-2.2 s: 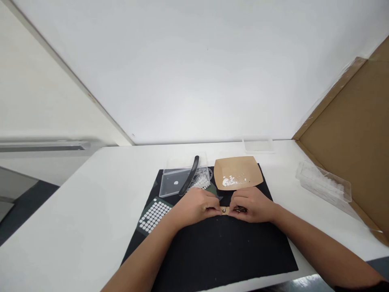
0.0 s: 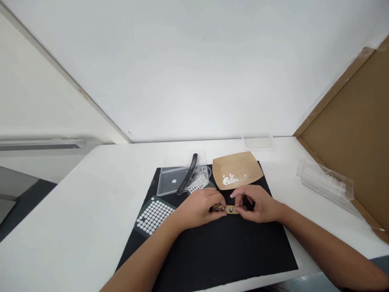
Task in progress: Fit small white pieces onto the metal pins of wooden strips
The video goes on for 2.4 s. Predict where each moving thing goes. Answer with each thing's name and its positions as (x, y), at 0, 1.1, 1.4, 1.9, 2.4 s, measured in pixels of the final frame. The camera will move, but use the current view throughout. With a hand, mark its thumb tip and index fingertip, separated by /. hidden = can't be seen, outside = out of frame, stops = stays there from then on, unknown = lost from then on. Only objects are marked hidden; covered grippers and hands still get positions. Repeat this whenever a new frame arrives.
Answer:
right hand: (237, 210)/(231, 199) (237, 210)/(229, 207) (237, 214)/(231, 208) (245, 199)/(246, 207) (242, 208)/(242, 210)

